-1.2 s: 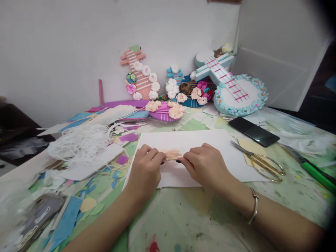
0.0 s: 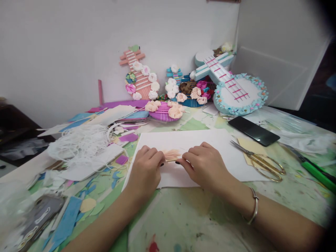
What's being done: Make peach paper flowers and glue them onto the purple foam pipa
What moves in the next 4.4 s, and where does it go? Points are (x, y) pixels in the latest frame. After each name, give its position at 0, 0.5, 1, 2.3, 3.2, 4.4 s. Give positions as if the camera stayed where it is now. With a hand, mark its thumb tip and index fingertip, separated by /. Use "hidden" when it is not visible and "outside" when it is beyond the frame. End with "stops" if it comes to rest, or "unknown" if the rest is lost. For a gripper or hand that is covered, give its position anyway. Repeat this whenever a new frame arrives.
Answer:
peach crepe paper piece: (172, 154) (172, 154) (172, 154) (165, 149) (179, 167) (175, 174)
thin wooden stick: (176, 160) (176, 160) (176, 160) (181, 150) (196, 134) (181, 142)
left hand: (157, 159)/(163, 166) (157, 159)/(163, 167) (155, 160)/(162, 167) (155, 154)/(159, 156) (174, 169)/(172, 162) (171, 161)/(170, 162)
right hand: (180, 157)/(188, 164) (180, 157)/(187, 165) (180, 157)/(187, 165) (193, 148)/(192, 153) (180, 157)/(182, 155) (180, 166)/(176, 162)

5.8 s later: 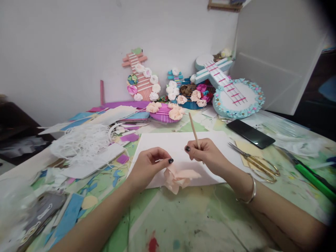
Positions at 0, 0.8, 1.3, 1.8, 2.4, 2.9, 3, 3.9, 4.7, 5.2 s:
peach crepe paper piece: (177, 178) (177, 179) (179, 176) (177, 169) (175, 169) (173, 171) (173, 172) (175, 172) (173, 174) (174, 177)
thin wooden stick: (195, 136) (175, 150) (178, 145) (179, 143) (173, 148) (173, 148) (175, 145) (171, 148) (173, 148) (170, 151)
left hand: (173, 160)/(170, 160) (176, 161)/(171, 159) (179, 165)/(171, 148) (178, 167)/(173, 149) (177, 161)/(171, 156) (177, 161)/(169, 158) (177, 163)/(168, 158) (169, 162)/(167, 164) (175, 164)/(168, 158) (175, 164)/(170, 157)
right hand: (185, 148)/(192, 160) (174, 170)/(178, 166) (176, 165)/(181, 163) (178, 163)/(184, 161) (179, 159)/(185, 162) (177, 161)/(181, 163) (177, 160)/(181, 162) (175, 166)/(177, 164) (177, 165)/(181, 165) (177, 165)/(181, 166)

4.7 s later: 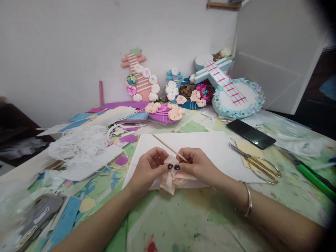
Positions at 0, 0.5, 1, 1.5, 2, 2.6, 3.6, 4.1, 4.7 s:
peach crepe paper piece: (172, 176) (173, 179) (169, 180) (167, 180) (169, 179) (168, 178) (172, 164) (175, 159) (173, 160)
thin wooden stick: (172, 149) (169, 152) (170, 159) (174, 158) (178, 158) (179, 159) (183, 162) stops
left hand: (174, 165)/(167, 159) (174, 166)/(169, 159) (173, 162)/(171, 161) (171, 163)/(170, 157) (169, 157)/(168, 159) (171, 162)/(165, 154) (173, 163)/(167, 157) (170, 163)/(175, 161) (164, 159)/(174, 155)
right hand: (175, 166)/(180, 167) (176, 167)/(180, 167) (182, 159)/(177, 163) (185, 158)/(175, 158) (183, 160)/(175, 158) (179, 158)/(181, 163) (176, 162)/(183, 168) (177, 161)/(186, 166) (178, 165)/(185, 169)

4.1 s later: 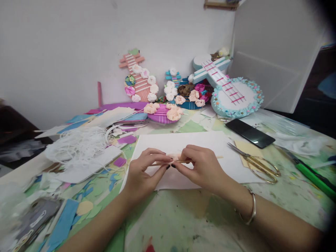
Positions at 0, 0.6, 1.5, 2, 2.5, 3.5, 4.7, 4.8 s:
peach crepe paper piece: (173, 160) (172, 161) (168, 165) (172, 163) (173, 162) (174, 164) (171, 171) (171, 177)
left hand: (168, 164)/(173, 162) (162, 159)/(172, 156) (162, 158)/(164, 159) (163, 172)/(172, 170) (169, 181)/(180, 168) (166, 169)/(172, 171) (166, 164)/(168, 169) (166, 164)/(169, 169)
right hand: (176, 162)/(185, 166) (176, 165)/(183, 169) (175, 169)/(179, 172) (174, 166)/(184, 170) (177, 164)/(183, 169) (175, 165)/(184, 171) (177, 162)/(180, 167) (177, 162)/(180, 167)

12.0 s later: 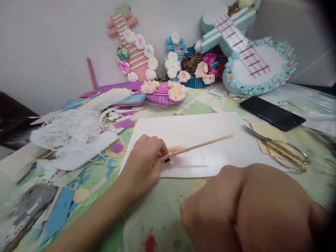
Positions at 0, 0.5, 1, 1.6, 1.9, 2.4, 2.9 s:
peach crepe paper piece: (175, 153) (171, 146) (171, 146) (168, 145) (169, 147) (170, 145) (172, 144)
thin wooden stick: (197, 146) (175, 149) (176, 149) (176, 149) (178, 149) (179, 145) (180, 142)
left hand: (162, 155)/(165, 159) (157, 146)/(161, 154) (156, 145)/(160, 152) (159, 148)/(160, 133) (163, 150)/(164, 138) stops

